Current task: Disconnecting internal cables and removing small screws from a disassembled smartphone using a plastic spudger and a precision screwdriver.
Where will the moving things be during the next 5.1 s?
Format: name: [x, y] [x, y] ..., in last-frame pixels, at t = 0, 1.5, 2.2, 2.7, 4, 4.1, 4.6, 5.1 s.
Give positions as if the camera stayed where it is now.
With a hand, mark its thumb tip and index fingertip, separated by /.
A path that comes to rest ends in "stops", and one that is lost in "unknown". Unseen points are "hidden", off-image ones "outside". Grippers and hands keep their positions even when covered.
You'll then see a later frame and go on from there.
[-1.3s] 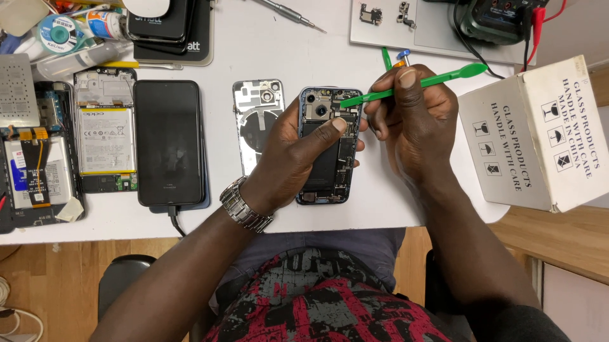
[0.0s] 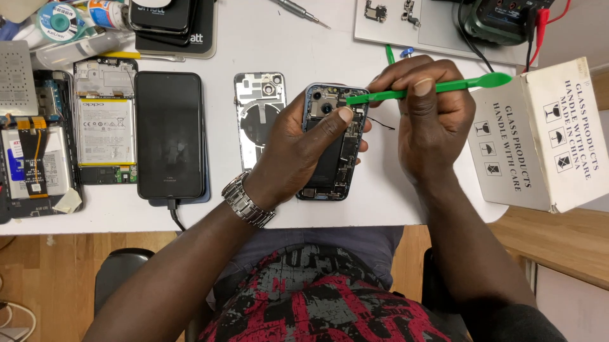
opened blue smartphone: [332, 143] [346, 156] [341, 155] [332, 147] [331, 147] stops
green plastic spudger: [428, 89] [455, 94] [447, 85] [384, 110] [395, 100] [419, 77] [424, 11] [423, 19]
left hand: [349, 111]/[354, 102] [367, 134]/[370, 120] [364, 129]/[365, 123] [351, 116]/[351, 106] [368, 142]/[343, 106] [366, 138]/[341, 105] [310, 93]/[342, 100] [303, 85]/[352, 99]
right hand: [423, 80]/[399, 88] [425, 102]/[409, 102] [418, 90]/[407, 92] [367, 105]/[357, 99] [362, 124]/[366, 140] [380, 100]/[379, 112] [419, 27]/[415, 39] [415, 20]/[422, 42]

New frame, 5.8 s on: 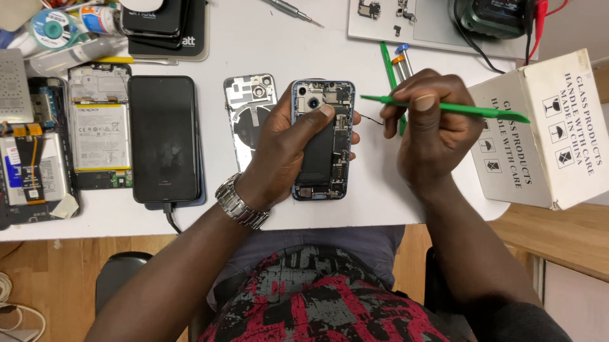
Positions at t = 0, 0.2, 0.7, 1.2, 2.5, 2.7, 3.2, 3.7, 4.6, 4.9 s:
green plastic spudger: [445, 107] [445, 111] [419, 109] [438, 107] [432, 112] [431, 112] [437, 114] [422, 115] [434, 107] [430, 109]
left hand: [330, 109]/[329, 97] [326, 106]/[330, 100] [346, 124]/[330, 92] [344, 119]/[327, 98] [342, 118]/[331, 96] [342, 121]/[334, 98] [346, 124]/[335, 100] [343, 119]/[333, 94] [336, 111]/[336, 97] [332, 116]/[333, 100]
right hand: [425, 90]/[403, 101] [420, 97]/[402, 105] [389, 99]/[379, 111] [429, 94]/[412, 103] [422, 98]/[406, 105] [420, 99]/[408, 105] [422, 99]/[413, 108] [406, 105]/[400, 108] [435, 94]/[415, 98] [425, 98]/[411, 101]

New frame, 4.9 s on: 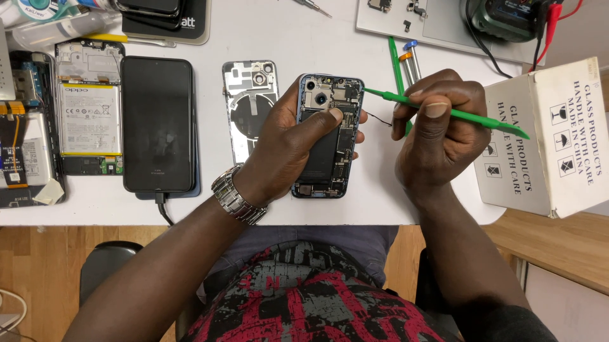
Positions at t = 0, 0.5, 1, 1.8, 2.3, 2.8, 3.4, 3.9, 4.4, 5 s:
opened blue smartphone: [327, 137] [325, 135] [342, 134] [322, 131] [327, 133] [309, 126] [328, 151] [329, 153] [333, 153] [330, 148]
green plastic spudger: [447, 112] [392, 100] [409, 85] [403, 101] [413, 106] [380, 136] [362, 174] stops
blue-capped precision screwdriver: [415, 60] [415, 60] [415, 60] [415, 60] [415, 60] [415, 60] [415, 60] [411, 80] [444, 110] hidden
left hand: [339, 112]/[339, 95] [334, 101]/[331, 75] [319, 104]/[349, 68] [299, 89]/[347, 51] [302, 93]/[357, 57] [276, 76]/[328, 52] [300, 91]/[361, 82] [305, 95]/[365, 86] [310, 97]/[368, 88] [305, 90]/[359, 81]
right hand: [440, 100]/[422, 101] [376, 102]/[368, 75] [396, 83]/[382, 67] [391, 105]/[381, 78] [399, 108]/[393, 83] [385, 137]/[366, 123] [421, 82]/[426, 52] [412, 89]/[424, 60] [447, 75]/[470, 24] [385, 111]/[432, 77]

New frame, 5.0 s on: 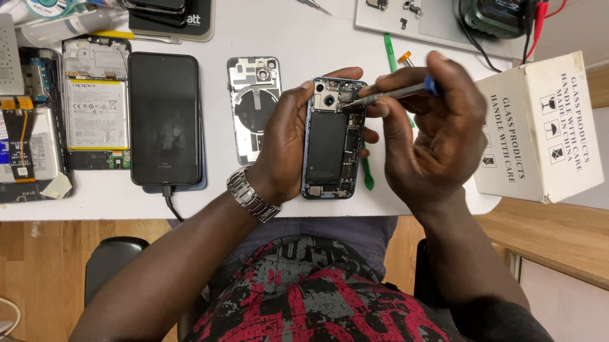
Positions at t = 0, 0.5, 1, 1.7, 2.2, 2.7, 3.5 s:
blue-capped precision screwdriver: [395, 94] [372, 94] [357, 92] [348, 85] [346, 90] [363, 83] outside
left hand: [310, 83]/[361, 74] [308, 84]/[359, 75] [304, 83]/[356, 71] [301, 82]/[352, 73] [299, 87]/[348, 76] [302, 85]/[352, 77] [302, 89]/[345, 79]
right hand: [388, 99]/[433, 63] [378, 98]/[416, 60] [365, 94]/[388, 50] [336, 97]/[367, 50] [352, 89]/[360, 45] [366, 79]/[401, 31] outside

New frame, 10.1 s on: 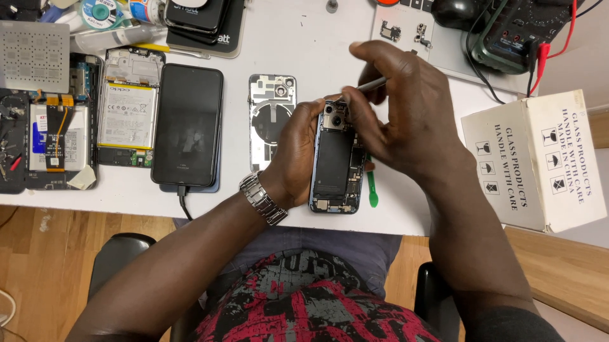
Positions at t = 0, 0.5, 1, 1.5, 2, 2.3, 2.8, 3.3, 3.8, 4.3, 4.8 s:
blue-capped precision screwdriver: [369, 85] [368, 73] [358, 4] [347, 7] [368, 21] [348, 103] [338, 116] [340, 108] [341, 105] [354, 78] [335, 84]
left hand: [320, 99]/[360, 104] [318, 99]/[360, 107] [316, 101]/[362, 99] [310, 101]/[357, 97] [309, 99]/[357, 96] [308, 97]/[341, 103] [311, 99]/[344, 105] [309, 98]/[344, 101] [308, 97]/[344, 106] [308, 95]/[356, 106] [308, 94]/[351, 101]
right hand: [345, 92]/[359, 53] [341, 93]/[392, 3] [333, 21]/[345, 11] [327, 21]/[335, 15] [334, 41]/[379, 1] [328, 117]/[359, 69] [325, 128]/[325, 100] [331, 122]/[328, 88] [319, 117]/[323, 81] [325, 102]/[352, 24] [318, 115]/[326, 40]

